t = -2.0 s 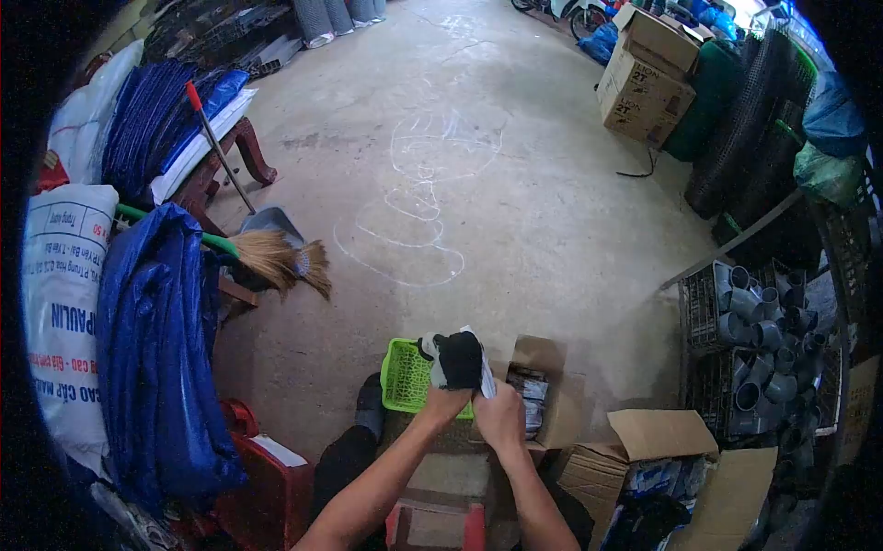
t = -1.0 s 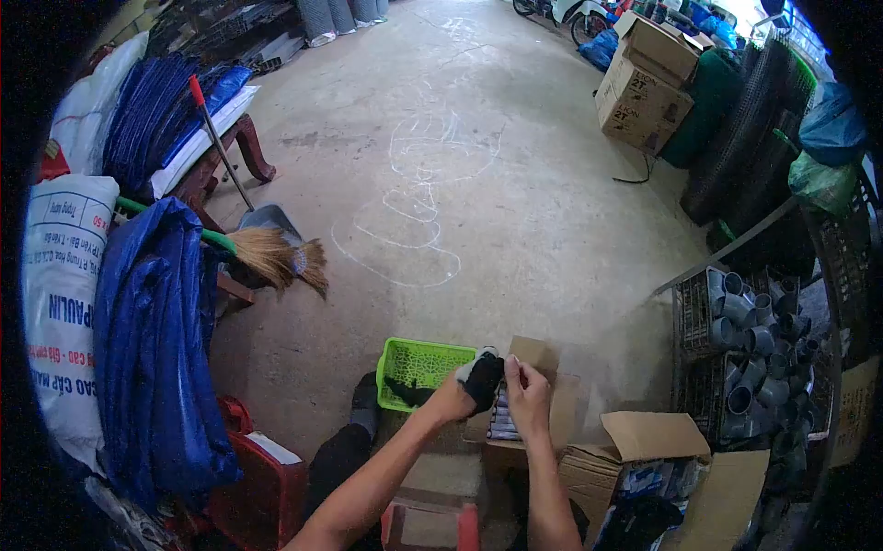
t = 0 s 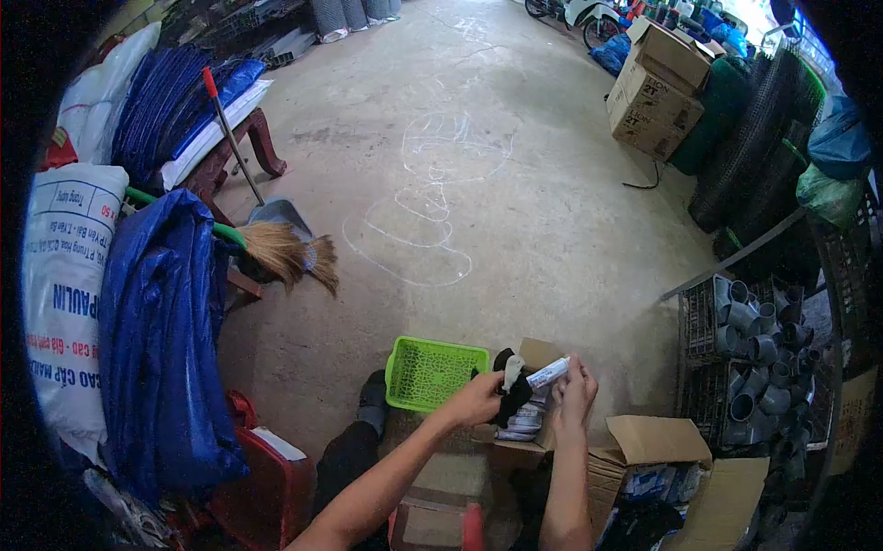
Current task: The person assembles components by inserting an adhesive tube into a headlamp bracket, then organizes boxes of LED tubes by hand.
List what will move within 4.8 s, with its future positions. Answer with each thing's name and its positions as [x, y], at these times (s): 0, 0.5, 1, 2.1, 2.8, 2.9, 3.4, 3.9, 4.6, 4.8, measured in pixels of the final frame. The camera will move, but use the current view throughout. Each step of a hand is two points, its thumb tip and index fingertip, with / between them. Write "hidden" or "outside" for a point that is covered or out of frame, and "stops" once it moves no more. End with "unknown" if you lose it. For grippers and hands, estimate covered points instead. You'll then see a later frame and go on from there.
black cloth with grey stripe: [512, 384] [495, 377] [465, 347] [345, 322] [391, 325] [407, 340] [400, 537] outside outside outside
white adhesive tube: [546, 373] [543, 367] [508, 356] hidden [419, 382] stops
white adhesive tube: hidden hidden hidden hidden [547, 395] [540, 411] [374, 530] outside outside outside
left hand: [507, 393]/[515, 385] [490, 372]/[493, 366] [460, 344]/[460, 341] [276, 311]/[321, 286] [369, 314]/[397, 299] [388, 329]/[418, 317] [377, 510]/[385, 513] outside unknown
right hand: [576, 355]/[569, 363] [590, 352]/[581, 361] [549, 366]/[539, 361] [511, 384]/[521, 378] [539, 400]/[543, 404] [547, 407]/[538, 405] outside outside outside outside

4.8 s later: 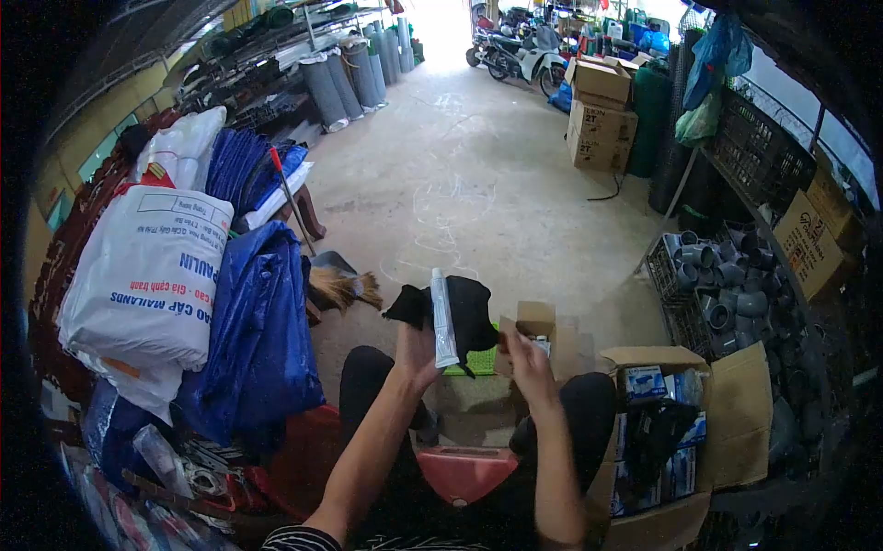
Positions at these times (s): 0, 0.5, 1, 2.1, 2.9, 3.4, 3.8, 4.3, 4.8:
black cloth with grey stripe: [462, 311] [475, 297] [466, 257] [519, 261] [513, 256] [502, 258] [506, 262] [506, 258] [514, 258]
white adhesive tube: [443, 318] [447, 309] [413, 331] [491, 268] [491, 266] [475, 269] [475, 270] [468, 283] [471, 257]
left hand: [414, 286]/[463, 282] [436, 290]/[460, 293] [408, 316]/[422, 333] [505, 288]/[493, 288] [493, 271]/[483, 269] [476, 261]/[482, 281] [482, 274]/[469, 271] [471, 258]/[485, 283] [475, 257]/[476, 273]
right hand: [514, 331]/[498, 342] [498, 252]/[482, 259] [519, 227]/[500, 218] [521, 248]/[512, 251] [500, 252]/[503, 252] [489, 257]/[490, 245] [494, 265]/[494, 256] [492, 262]/[492, 246] [497, 254]/[498, 248]

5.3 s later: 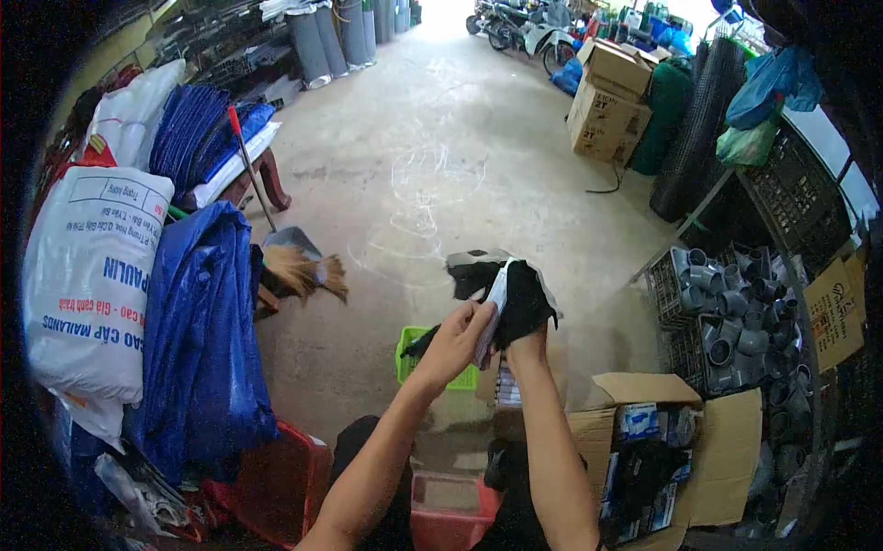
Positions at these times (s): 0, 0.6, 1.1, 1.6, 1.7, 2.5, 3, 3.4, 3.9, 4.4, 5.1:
black cloth with grey stripe: [519, 296] [546, 308] [541, 303] [525, 304] [495, 309] [449, 323] [447, 339] [493, 325] [479, 330] [483, 324] [465, 328]
white adhesive tube: [491, 314] [521, 323] [519, 296] [499, 284] [463, 276] [429, 263] [420, 274] [434, 287] [414, 282] [429, 285] [449, 267]
left hand: [482, 301]/[490, 320] [510, 310]/[516, 354] [515, 320]/[500, 316] [488, 299]/[503, 302] [458, 293]/[484, 284] [423, 278]/[453, 283] [412, 275]/[438, 288] [443, 283]/[444, 291] [408, 271]/[419, 262] [426, 277]/[433, 276] [438, 287]/[453, 292]
right hand: [514, 283]/[510, 268] [555, 271]/[518, 278] [537, 287]/[530, 277] [505, 310]/[512, 283] [475, 327]/[476, 292] [442, 345]/[438, 319] [436, 364]/[433, 330] [483, 347]/[487, 331] [474, 337]/[473, 340] [466, 330]/[475, 302] [459, 361]/[457, 329]

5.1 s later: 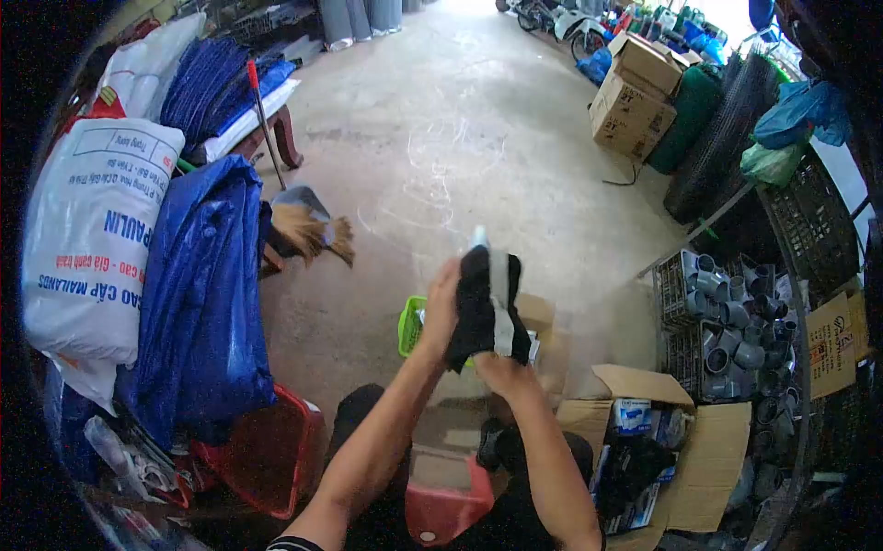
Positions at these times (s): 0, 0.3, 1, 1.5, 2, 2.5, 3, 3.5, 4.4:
black cloth with grey stripe: [487, 306] [483, 311] [463, 328] [531, 307] [501, 311] [512, 302] [523, 305] [524, 311] [561, 287]
white adhesive tube: [479, 241] [460, 245] [426, 259] [456, 254] [452, 252] [480, 285] [484, 284] [487, 283] [531, 331]
left hand: [465, 261]/[480, 267] [455, 255]/[462, 273] [418, 240]/[428, 264] [461, 247]/[465, 248] [464, 253]/[461, 254] [484, 265]/[493, 278] [509, 312]/[516, 292] [489, 261]/[502, 276] [540, 323]/[544, 338]
right hand: [477, 339]/[478, 306] [466, 340]/[466, 303] [451, 357]/[459, 326] [517, 289]/[519, 283] [494, 318]/[512, 297] [503, 332]/[529, 293] [508, 316]/[515, 285] [506, 320]/[512, 283] [586, 267]/[578, 252]

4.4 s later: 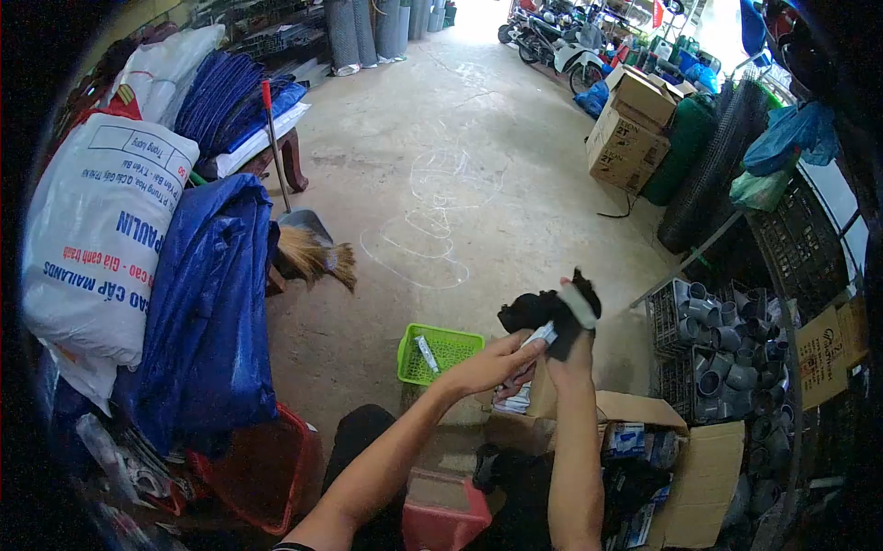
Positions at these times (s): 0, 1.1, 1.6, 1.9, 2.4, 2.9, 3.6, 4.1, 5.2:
black cloth with grey stripe: [559, 313] [554, 316] [540, 316] [555, 324] [556, 319] [556, 310] [511, 313] [515, 302] [528, 321]
white adhesive tube: [531, 353] hidden [514, 341] [531, 364] [517, 347] [506, 333] [504, 340] [502, 345] [506, 348]
left hand: [540, 345]/[543, 359] [531, 355]/[522, 339] [525, 344]/[519, 329] [533, 333]/[521, 383] [538, 351]/[529, 352] [510, 346]/[509, 327] [505, 337]/[498, 303] [509, 312]/[526, 344] [514, 349]/[503, 346]
right hand: [582, 294]/[575, 281] [557, 300]/[555, 295] [536, 319]/[540, 309] [563, 313]/[544, 312] [578, 291]/[570, 297] [539, 318]/[557, 302] [512, 331]/[534, 287] [554, 301]/[568, 283] [522, 304]/[518, 315]

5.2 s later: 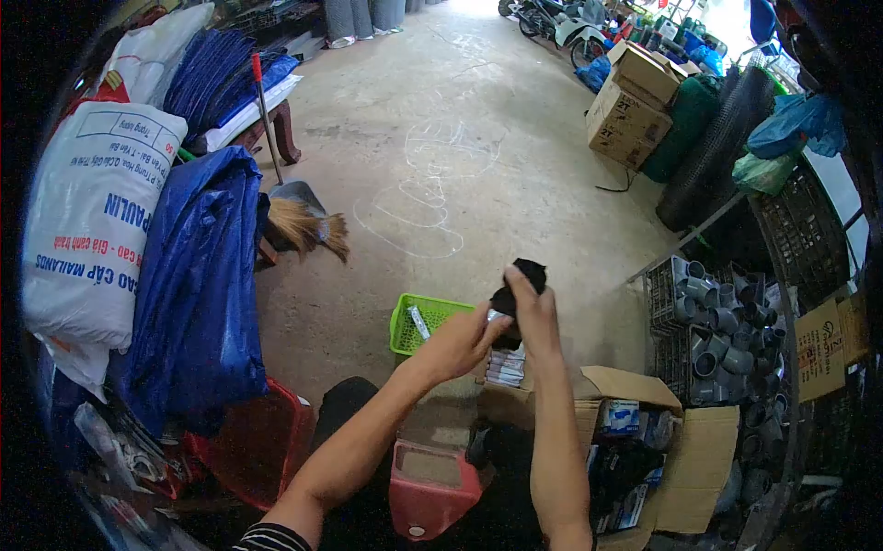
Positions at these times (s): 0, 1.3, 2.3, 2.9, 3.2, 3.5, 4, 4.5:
black cloth with grey stripe: [520, 289] [482, 322] [467, 314] [460, 318] [464, 326] [481, 329] [451, 308] [445, 339]
white adhesive tube: [497, 318] [490, 281] [451, 259] [441, 254] [434, 254] [417, 253] [445, 258] [443, 287]
left hand: [505, 319]/[495, 315] [484, 288]/[499, 295] [440, 245]/[463, 258] [430, 237]/[450, 251] [420, 233]/[434, 243] [422, 234]/[424, 246] [437, 248]/[467, 242] [438, 280]/[454, 276]
right hand: [515, 272]/[511, 284] [461, 320]/[473, 310] [451, 304]/[463, 319] [451, 311]/[461, 325] [451, 320]/[464, 333] [469, 312]/[474, 312] [452, 319]/[449, 279] [458, 345]/[455, 317]

